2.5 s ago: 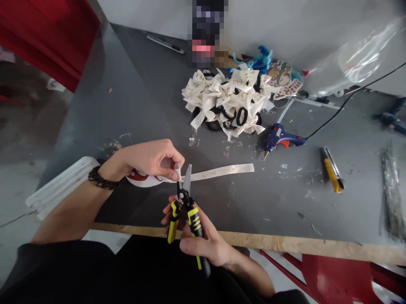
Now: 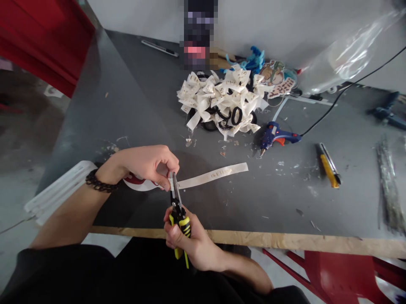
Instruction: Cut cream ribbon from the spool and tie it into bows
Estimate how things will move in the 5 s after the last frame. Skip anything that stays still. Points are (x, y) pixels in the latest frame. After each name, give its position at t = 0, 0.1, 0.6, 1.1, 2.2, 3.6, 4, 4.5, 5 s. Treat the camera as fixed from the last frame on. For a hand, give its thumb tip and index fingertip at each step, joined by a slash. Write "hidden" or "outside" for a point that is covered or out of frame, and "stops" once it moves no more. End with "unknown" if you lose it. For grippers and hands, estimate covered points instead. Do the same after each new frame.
yellow and black scissors: (178, 216) (179, 215) (176, 216) (176, 216) (176, 217) (174, 216) (177, 218) (260, 206) (292, 186)
white ribbon spool: (141, 175) (141, 175) (141, 175) (141, 175) (141, 175) (141, 175) (141, 175) (145, 172) (134, 151)
left hand: (171, 191)/(165, 182) (170, 190)/(166, 183) (170, 190)/(170, 187) (167, 196)/(170, 190) (168, 196)/(166, 188) (165, 202)/(165, 194) (164, 200)/(164, 192) (173, 187)/(179, 188) (184, 161)/(182, 160)
right hand: (169, 230)/(166, 220) (169, 233)/(165, 220) (171, 231)/(164, 217) (166, 231)/(160, 215) (164, 235)/(164, 222) (162, 237)/(160, 219) (156, 243)/(165, 227) (243, 211)/(244, 186) (278, 183)/(296, 173)

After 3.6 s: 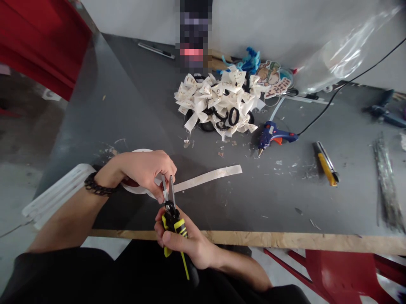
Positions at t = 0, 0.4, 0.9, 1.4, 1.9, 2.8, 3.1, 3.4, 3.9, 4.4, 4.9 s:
yellow and black scissors: (172, 218) (175, 220) (257, 206) (290, 186) (296, 185) stops
cream printed ribbon strip: (187, 184) (187, 184) (190, 180) (189, 179) (191, 178) (207, 163) (209, 171) (209, 172) (208, 169) (213, 179) (215, 181)
white ribbon spool: (140, 175) (140, 175) (142, 174) (132, 153) (137, 154) stops
left hand: (163, 204)/(164, 196) (163, 202)/(162, 194) (171, 189)/(178, 189) (182, 162)/(180, 161) (187, 165)/(181, 165) (199, 157)/(205, 154) (197, 174)/(204, 170) (195, 173)/(201, 171) (192, 170)/(201, 169) (196, 180)/(191, 187) (196, 186)/(186, 187)
right hand: (161, 239)/(159, 221) (154, 245)/(164, 229) (241, 212)/(243, 186) (277, 182)/(294, 172) (208, 180)/(202, 170) (220, 163)/(212, 156) (214, 174)/(210, 167) (214, 174)/(212, 169) (223, 166)/(217, 171) (233, 177)/(231, 182) (239, 181)/(241, 188)

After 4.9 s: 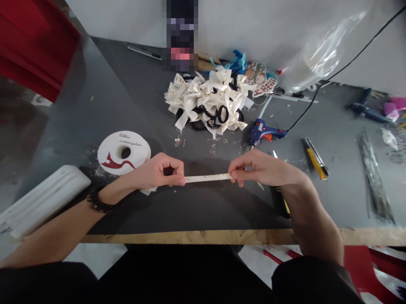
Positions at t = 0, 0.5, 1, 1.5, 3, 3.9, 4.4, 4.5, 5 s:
cream printed ribbon strip: (206, 178) (209, 181) (207, 179) (211, 192) (195, 187) (197, 177) (197, 182) (196, 186) (202, 185)
left hand: (186, 184)/(177, 186) (181, 187)/(179, 192) (174, 182)/(177, 189) (173, 204)/(171, 204) (195, 192)/(191, 181) (197, 184)/(196, 171) (194, 181)/(194, 172) (196, 184)/(194, 180) (194, 184)/(193, 181)
right hand: (230, 177)/(233, 184) (237, 178)/(240, 185) (241, 187)/(235, 188) (256, 199)/(248, 200) (200, 185)/(198, 180) (199, 178)/(201, 174) (203, 175)/(202, 169) (203, 176)/(203, 177) (218, 172)/(217, 177)

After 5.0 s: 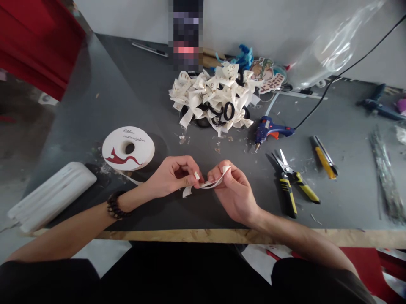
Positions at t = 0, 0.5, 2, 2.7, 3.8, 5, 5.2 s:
cream printed ribbon strip: (208, 183) (203, 187) (203, 185) (204, 183) (202, 166) (202, 163) (203, 169)
left hand: (200, 181)/(199, 179) (202, 185)/(199, 183) (200, 184)/(191, 188) (197, 184)/(197, 192) (200, 172)/(192, 168) (195, 164)/(183, 164) (196, 168)/(189, 155)
right hand: (225, 170)/(224, 175) (206, 175)/(204, 173) (202, 175)/(202, 180) (204, 173)/(207, 170) (206, 173)/(204, 174) (218, 166)/(214, 166) (215, 169)/(212, 169)

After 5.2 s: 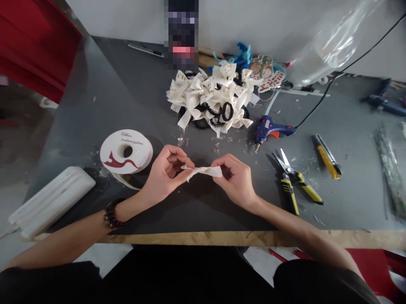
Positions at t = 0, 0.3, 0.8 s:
cream printed ribbon strip: (202, 171) (199, 180) (195, 170)
left hand: (194, 171)/(187, 158) (203, 184)/(204, 170) (197, 172)/(196, 171)
right hand: (214, 171)/(211, 171) (206, 178)/(206, 178) (209, 172)/(208, 177)

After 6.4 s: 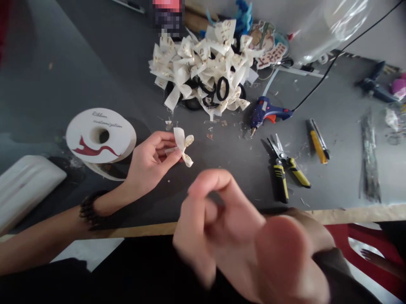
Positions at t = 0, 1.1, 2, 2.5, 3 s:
cream printed ribbon strip: (183, 149) (181, 141) (176, 148) (172, 152) (177, 143)
left hand: (186, 152)/(181, 140) (185, 156)/(152, 161) (172, 148)/(157, 153) (182, 154)/(171, 145) (177, 149)/(164, 140)

